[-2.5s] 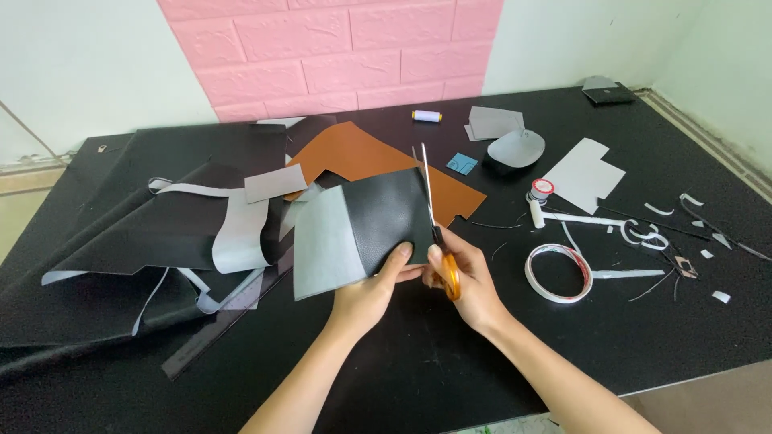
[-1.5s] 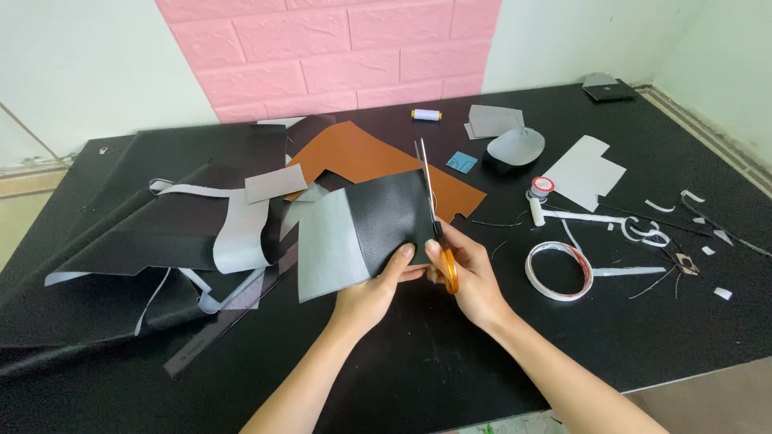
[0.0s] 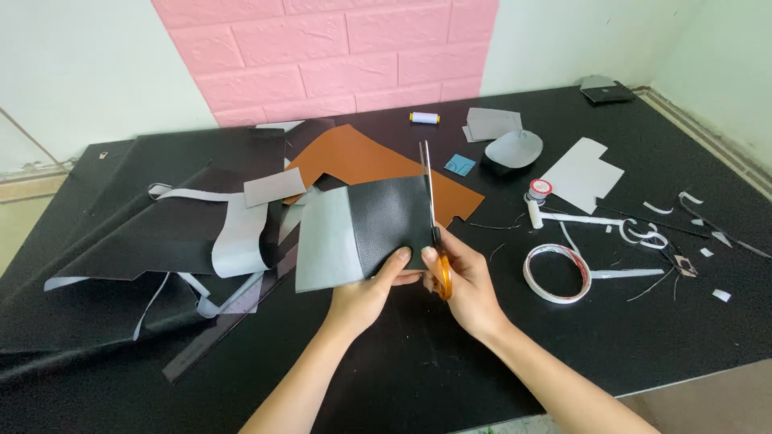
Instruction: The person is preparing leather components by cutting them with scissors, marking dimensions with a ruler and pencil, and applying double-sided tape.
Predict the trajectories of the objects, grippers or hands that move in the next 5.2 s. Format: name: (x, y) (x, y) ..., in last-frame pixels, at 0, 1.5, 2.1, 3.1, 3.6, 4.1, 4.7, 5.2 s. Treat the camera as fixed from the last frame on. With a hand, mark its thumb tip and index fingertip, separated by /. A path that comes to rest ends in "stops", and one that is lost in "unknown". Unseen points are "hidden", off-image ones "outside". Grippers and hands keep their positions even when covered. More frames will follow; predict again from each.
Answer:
black and grey leather rectangle: (359, 233) (393, 253) (383, 250) (385, 237) (383, 216) (383, 222) (377, 237) (381, 318)
orange-handled scissors: (434, 225) (470, 203) (441, 216) (474, 207) (475, 211) (465, 215) (457, 220) (444, 225)
left hand: (416, 245)/(416, 255) (400, 289)/(399, 297) (389, 288)/(393, 290) (401, 258)/(395, 259) (368, 220)/(370, 227) (376, 229)/(363, 221) (323, 208)/(305, 183) (400, 278)/(397, 271)
right hand: (422, 251)/(418, 223) (452, 232)/(445, 204) (427, 270)/(428, 205) (437, 239)/(454, 203) (432, 237)/(447, 209) (422, 239)/(433, 207) (422, 257)/(427, 212) (420, 260)/(422, 218)

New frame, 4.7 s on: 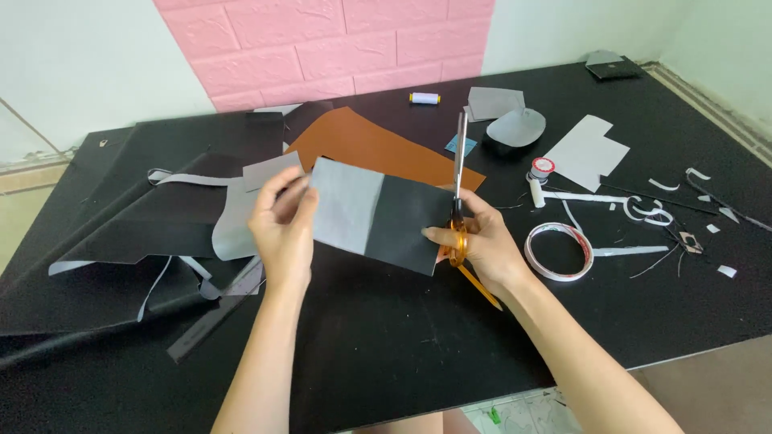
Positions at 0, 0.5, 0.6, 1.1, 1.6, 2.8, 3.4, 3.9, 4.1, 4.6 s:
black and grey leather rectangle: (375, 217) (380, 298) (380, 281) (377, 314) stops
orange-handled scissors: (457, 200) (443, 205) (460, 192) (467, 244) (467, 251) (475, 262) stops
translucent purple ruler: (247, 283) (247, 283) (247, 283) (247, 283) (260, 273) (385, 320) (405, 319) stops
orange pencil: (470, 277) (470, 277) (470, 277) (470, 277) (470, 277) (483, 289) (444, 323) (489, 226) (473, 222) (447, 237)
left hand: (321, 190)/(302, 165) (399, 259)/(397, 253) (386, 242)/(379, 234) (353, 286)/(333, 233) (293, 264)/(287, 249) (390, 322)/(393, 258) (418, 317)/(389, 258) (416, 321)/(386, 264) (415, 320)/(386, 262) (417, 316)/(386, 254)
right hand: (422, 238)/(427, 193) (420, 242)/(422, 199) (428, 220)/(438, 183) (482, 264)/(479, 240) (461, 272)/(477, 262) (445, 274)/(437, 267) (434, 312)/(416, 296) (467, 214)/(446, 242) (443, 201)/(433, 231) (414, 228)/(415, 238)

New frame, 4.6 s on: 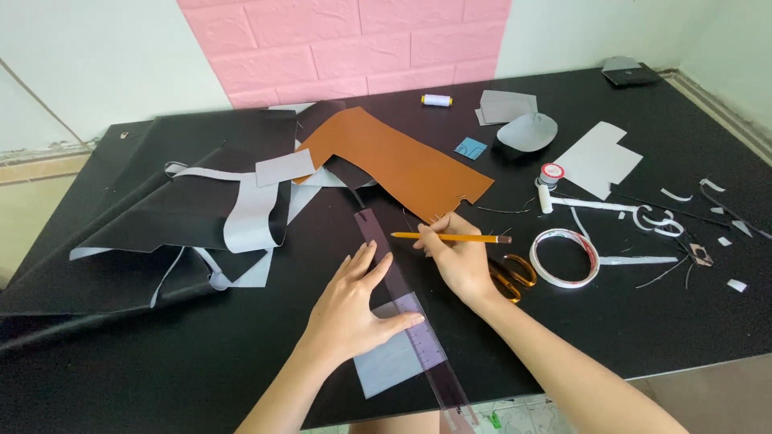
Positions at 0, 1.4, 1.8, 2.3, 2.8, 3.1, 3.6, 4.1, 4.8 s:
orange pencil: (451, 237) (466, 297) (477, 294) (446, 245) (465, 267) (482, 282) (492, 290) (467, 261) (443, 248)
right hand: (420, 227)/(421, 237) (433, 278)/(435, 290) (439, 277)/(440, 288) (419, 225)/(420, 246) (435, 252)/(439, 272) (449, 269)/(453, 290) (454, 276)/(460, 300) (432, 238)/(424, 251) (406, 233)/(412, 248)

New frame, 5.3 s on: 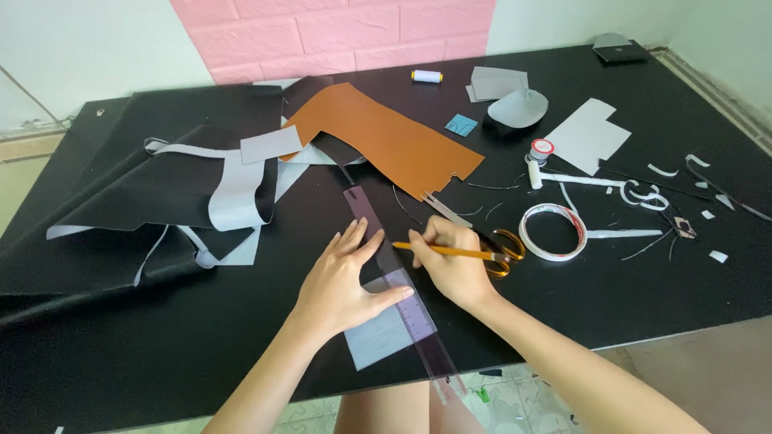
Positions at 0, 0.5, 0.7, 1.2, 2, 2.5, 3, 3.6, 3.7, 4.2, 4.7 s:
black and grey leather rectangle: (373, 281) (373, 281) (373, 281) (373, 281) (373, 281) (373, 281) (364, 275) (377, 196) (382, 202) (335, 174) (338, 175)
orange-handled scissors: (467, 227) (467, 227) (467, 227) (467, 227) (467, 227) (468, 230) (472, 217) (432, 154) (441, 155) (399, 195) (399, 193)
translucent purple ruler: (402, 289) (402, 289) (402, 289) (402, 289) (362, 288) (274, 273) (275, 244) stops
orange pencil: (449, 251) (473, 284) (479, 291) (510, 320) (437, 262) (422, 259) stops
left hand: (409, 292)/(379, 236) (412, 293)/(378, 235) (411, 292)/(378, 234) (409, 286)/(382, 229) (350, 273)/(372, 259) (302, 249)/(309, 228) (353, 245)/(340, 226) (386, 190)/(373, 172) (387, 194)/(378, 181) (343, 166)/(334, 163) (348, 166)/(338, 160)
right hand: (410, 234)/(415, 252) (426, 261)/(432, 283) (431, 269)/(437, 290) (451, 297)/(473, 319) (423, 253)/(446, 275) (490, 254)/(482, 230) (484, 251)/(484, 217) (411, 195)/(421, 171) (420, 189)/(429, 171) (388, 237)/(383, 204) (394, 239)/(392, 200)

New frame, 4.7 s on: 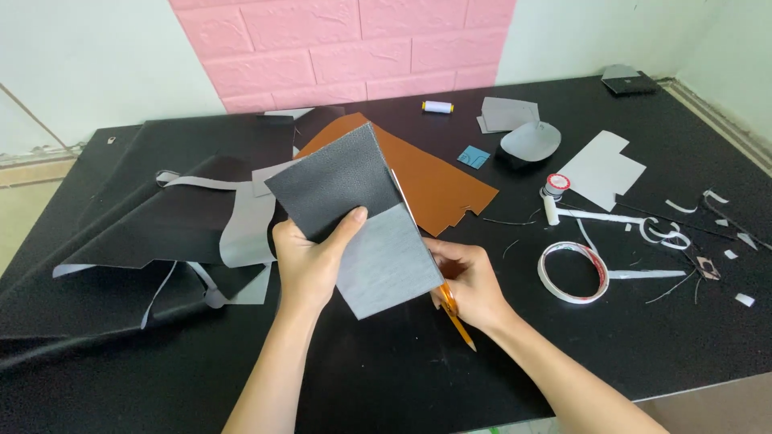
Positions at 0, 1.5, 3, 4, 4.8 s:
black and grey leather rectangle: (359, 221) (371, 229) (372, 232) (383, 240) (383, 241)
left hand: (368, 209)/(357, 203) (382, 213)/(366, 215) (384, 212)/(367, 216) (398, 220)/(380, 230) (378, 204)/(369, 239)
right hand: (412, 280)/(409, 238) (411, 274)/(405, 256) (408, 269)/(407, 256) (415, 265)/(415, 255) (414, 261)/(409, 253)

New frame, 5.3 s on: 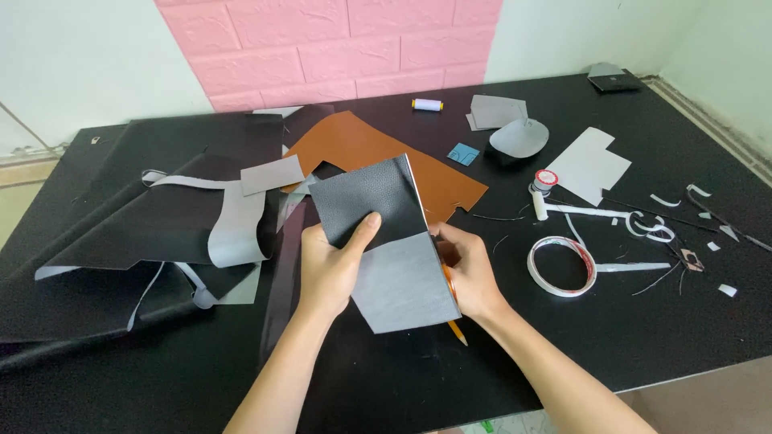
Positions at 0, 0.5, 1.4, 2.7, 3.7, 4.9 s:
black and grey leather rectangle: (386, 244) (386, 243) (389, 247) (396, 256) (393, 257) (394, 273)
orange-handled scissors: (431, 235) (431, 234) (431, 230) (438, 224) (436, 224) (474, 198)
left hand: (387, 207)/(372, 246) (385, 203)/(374, 241) (390, 207)/(380, 239) (406, 216)/(389, 246) (413, 229)/(392, 254) (413, 243)/(389, 264)
right hand: (409, 251)/(406, 244) (405, 246)/(408, 246) (408, 246)/(408, 241) (411, 250)/(411, 238) (411, 245)/(416, 243) (430, 224)/(430, 195)

